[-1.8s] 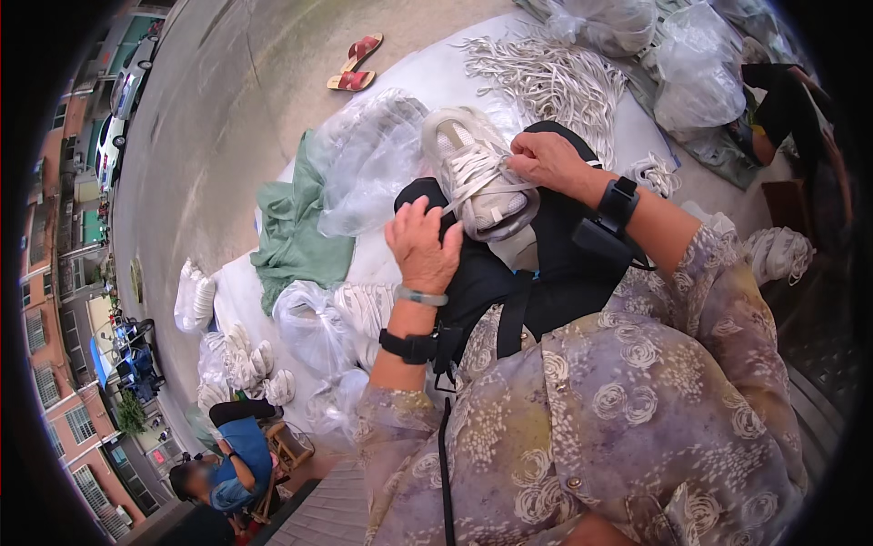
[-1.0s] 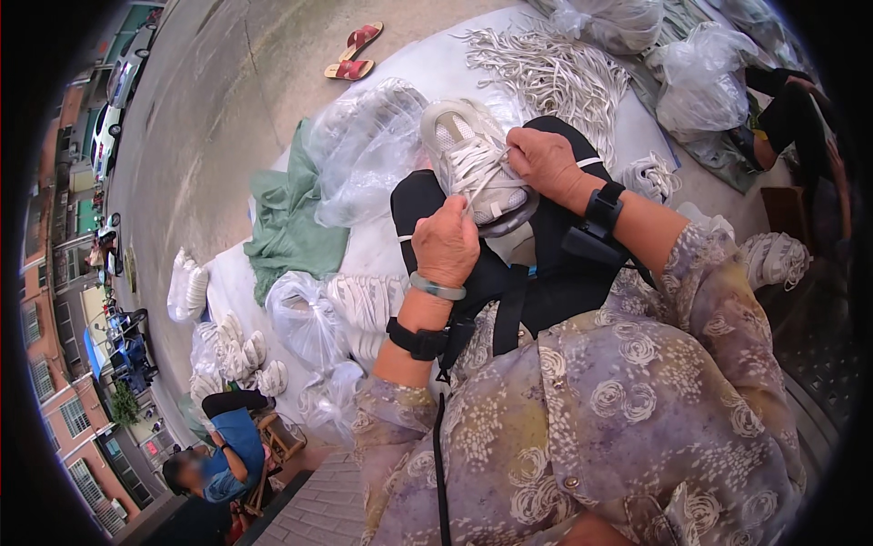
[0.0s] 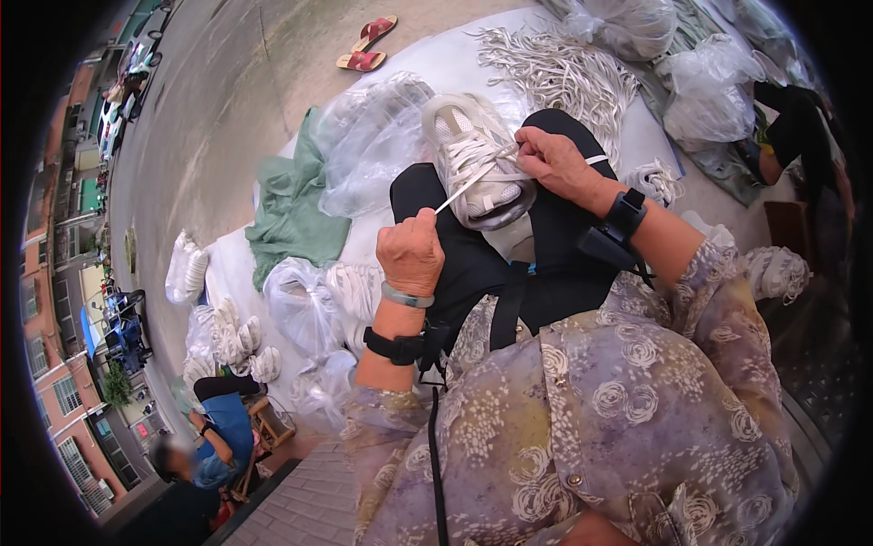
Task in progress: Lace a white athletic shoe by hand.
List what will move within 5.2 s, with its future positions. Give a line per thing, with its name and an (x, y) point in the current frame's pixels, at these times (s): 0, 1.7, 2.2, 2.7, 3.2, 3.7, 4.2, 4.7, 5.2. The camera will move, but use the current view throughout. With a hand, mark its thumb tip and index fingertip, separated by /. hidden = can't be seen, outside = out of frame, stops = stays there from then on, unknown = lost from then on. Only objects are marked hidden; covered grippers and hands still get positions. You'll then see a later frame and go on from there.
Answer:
left hand: (426, 223)/(431, 217) (399, 310)/(391, 314) (421, 277)/(424, 291) (456, 248)/(459, 252) (474, 256)/(472, 265) (499, 224)/(505, 220) (515, 215)/(504, 177) (518, 212)/(498, 170) (517, 214)/(497, 171)
right hand: (523, 159)/(518, 142) (672, 203)/(673, 210) (642, 217)/(642, 218) (669, 168)/(674, 174) (660, 197)/(668, 204) (607, 175)/(605, 187) (535, 177)/(532, 181) (523, 159)/(519, 156) (521, 158)/(521, 156)

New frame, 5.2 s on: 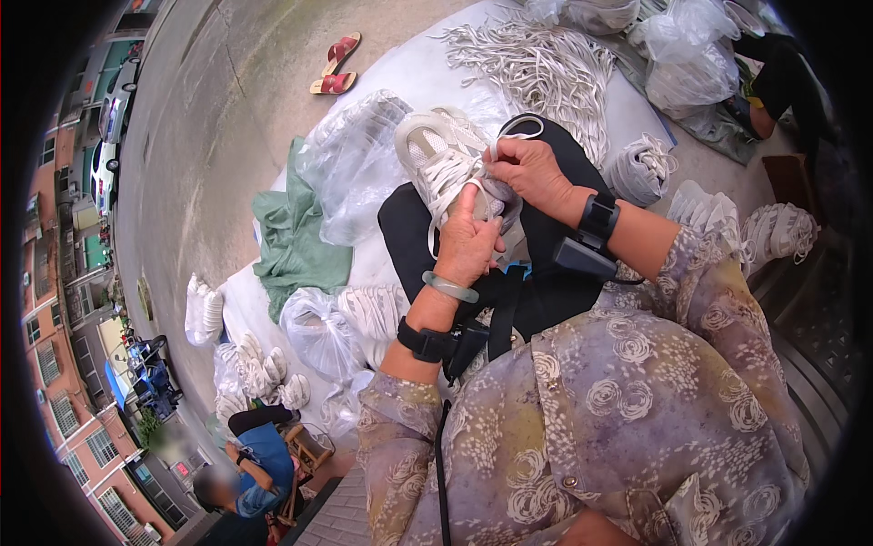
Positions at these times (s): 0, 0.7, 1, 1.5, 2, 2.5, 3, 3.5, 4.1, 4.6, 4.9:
white athletic shoe: (454, 169) (455, 176) (461, 178) (442, 185) (440, 185) (445, 181) (442, 185) (444, 181) (452, 181) stops
left hand: (498, 222)/(473, 182) (410, 250)/(413, 252) (305, 275)/(311, 272) (431, 222)/(433, 230) (439, 209)/(443, 217) (443, 203)/(443, 212) (457, 212)/(435, 204) (449, 214)/(445, 202) (454, 223)/(447, 208) (430, 222)/(414, 204) (436, 221)/(432, 207)
right hand: (493, 167)/(493, 164) (488, 171)/(494, 162) (508, 164)/(511, 159) (481, 192)/(475, 188) (473, 205)/(457, 198) (475, 204)/(460, 195) (476, 201)/(464, 198) (462, 209)/(461, 205) (586, 201)/(589, 199) (577, 186)/(575, 177) (497, 167)/(485, 145)

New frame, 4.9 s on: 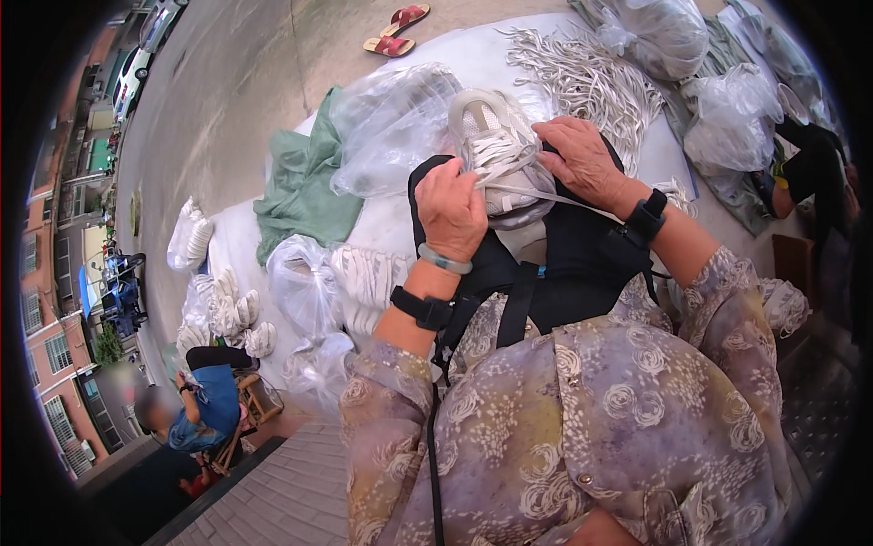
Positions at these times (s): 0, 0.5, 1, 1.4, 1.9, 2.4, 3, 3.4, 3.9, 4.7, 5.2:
left hand: (471, 192)/(471, 178) (506, 201)/(493, 189) (502, 182)/(495, 178) (459, 206)/(456, 206) (471, 202)/(456, 186) (491, 196)/(478, 163) (493, 199)/(491, 166) (496, 198)/(497, 169) (494, 195)/(498, 166) (468, 181)/(471, 174) (456, 179)/(448, 157)
right hand: (544, 159)/(539, 135) (532, 163)/(524, 155) (526, 169)/(521, 159) (554, 155)/(554, 150) (552, 158)/(550, 149) (532, 167)/(524, 149) (528, 151)/(529, 151) (521, 166)/(527, 167) (538, 157)/(544, 154) (556, 186)/(556, 173) (549, 199)/(549, 171)

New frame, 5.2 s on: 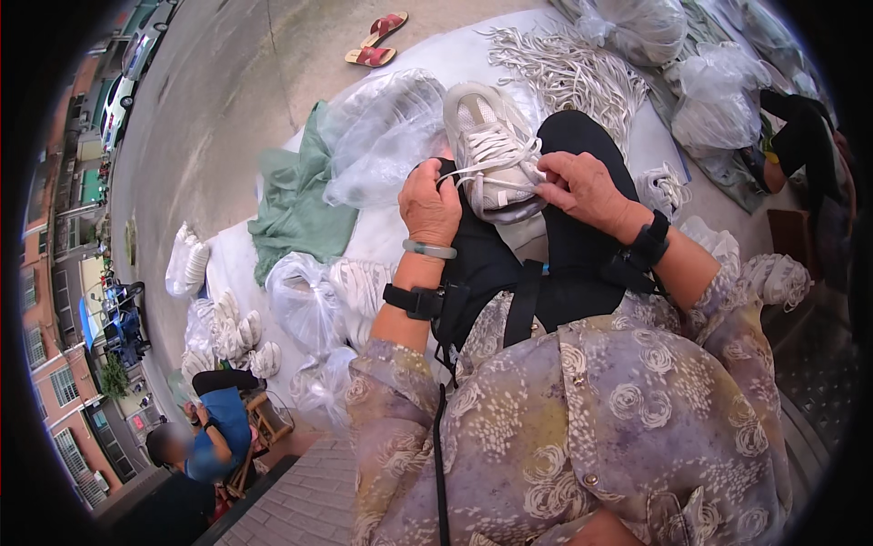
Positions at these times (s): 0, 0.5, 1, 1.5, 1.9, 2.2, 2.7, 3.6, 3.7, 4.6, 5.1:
white shoelace: (495, 154) (498, 141) (498, 140) (498, 137) (491, 135) (484, 159) (497, 160) (500, 160) (499, 158) (491, 159) (489, 164)
left hand: (449, 184)/(439, 161) (510, 177)/(507, 169) (503, 178)/(501, 172) (513, 176)/(504, 168) (515, 171)/(513, 161) (403, 244)/(400, 243) (406, 245)/(395, 233) (472, 226)/(466, 214) (477, 220)/(468, 205) (454, 174)/(452, 169) (474, 206)/(459, 200)
right hand: (544, 195)/(542, 168) (528, 195)/(525, 158) (520, 182)/(525, 169) (520, 173)/(522, 169) (522, 171)/(514, 163) (532, 179)/(521, 161) (544, 166)/(541, 154) (544, 153)/(539, 151) (545, 156)/(541, 152) (626, 170)/(627, 171) (647, 203)/(650, 207)

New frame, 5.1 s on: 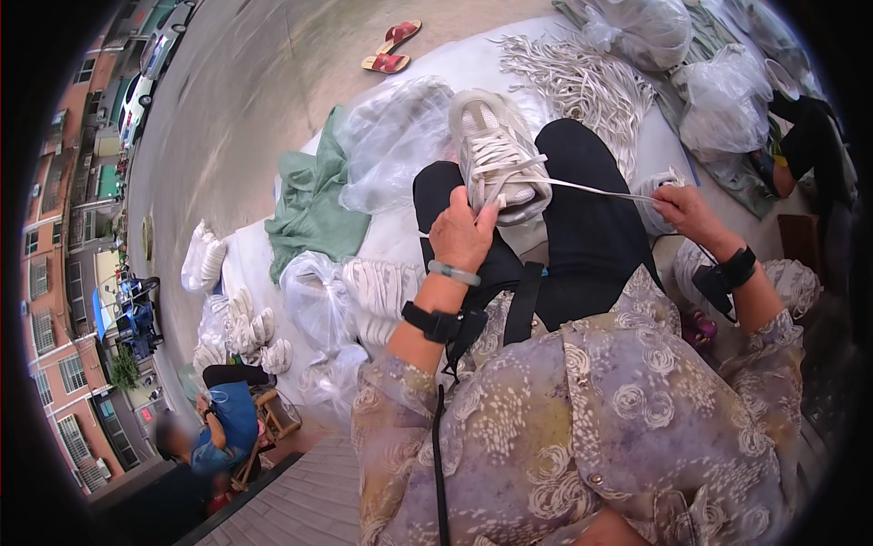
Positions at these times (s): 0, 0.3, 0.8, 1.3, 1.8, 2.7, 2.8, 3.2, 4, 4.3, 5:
white athletic shoe: (499, 157) (507, 155) (507, 155) (511, 150) (511, 149) (511, 153) (510, 153) (513, 149) stops
white shoelace: (501, 165) (508, 161) (514, 159) (514, 152) (516, 148) (514, 152) (515, 152) (515, 153) (514, 147) stops
left hand: (486, 206)/(471, 200) (480, 244)/(478, 242) (389, 242)/(393, 259) (529, 209)/(533, 210) (531, 186)/(529, 166) (502, 188)/(500, 199) (490, 182)/(493, 193) (452, 187)/(450, 188) (496, 174)/(500, 179) (491, 166)/(492, 166) (490, 166)/(483, 168)
right hand: (658, 205)/(660, 209) (686, 214)/(691, 223) (629, 215)/(632, 233) (546, 148)/(541, 152) (553, 155)/(548, 154) (548, 160)/(557, 164) (548, 162)/(557, 167) (529, 199)/(515, 188) (522, 194)/(520, 198) (519, 191)/(519, 198) (517, 188)/(508, 186)

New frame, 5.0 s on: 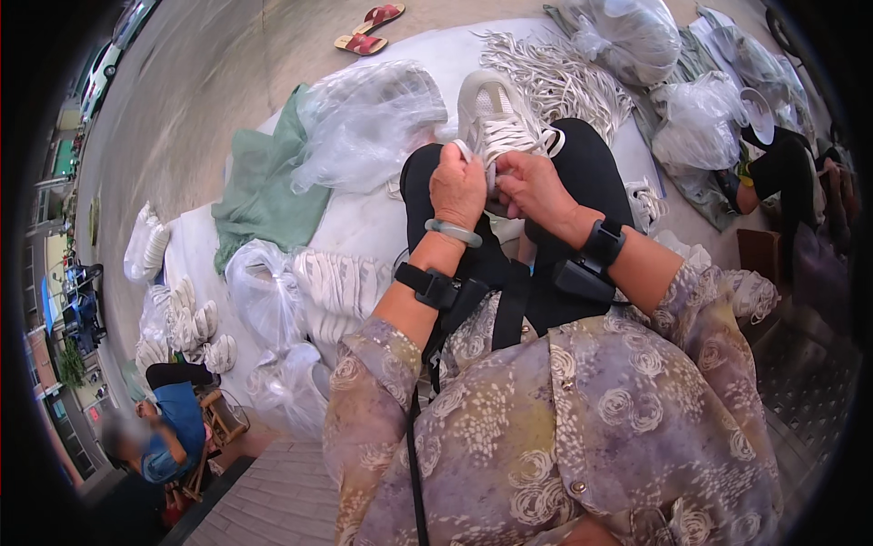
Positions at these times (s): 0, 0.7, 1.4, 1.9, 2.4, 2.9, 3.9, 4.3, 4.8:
white shoelace: (509, 139) (506, 148) (495, 144) (494, 139) (491, 140) (501, 141) (502, 152) stops
left hand: (477, 157)/(468, 159) (453, 154)/(452, 163) (512, 181)/(511, 179) (509, 173)/(507, 165) (505, 169)/(505, 165) (490, 178)/(484, 180) (426, 211)/(431, 214) (470, 161)/(466, 158) (473, 144)/(466, 143)
right hand: (503, 183)/(494, 180) (557, 200)/(561, 203) (532, 159)/(535, 170) (530, 165)/(532, 171) (530, 176)/(530, 170) (534, 177)/(532, 171) (537, 177)/(538, 156) stops

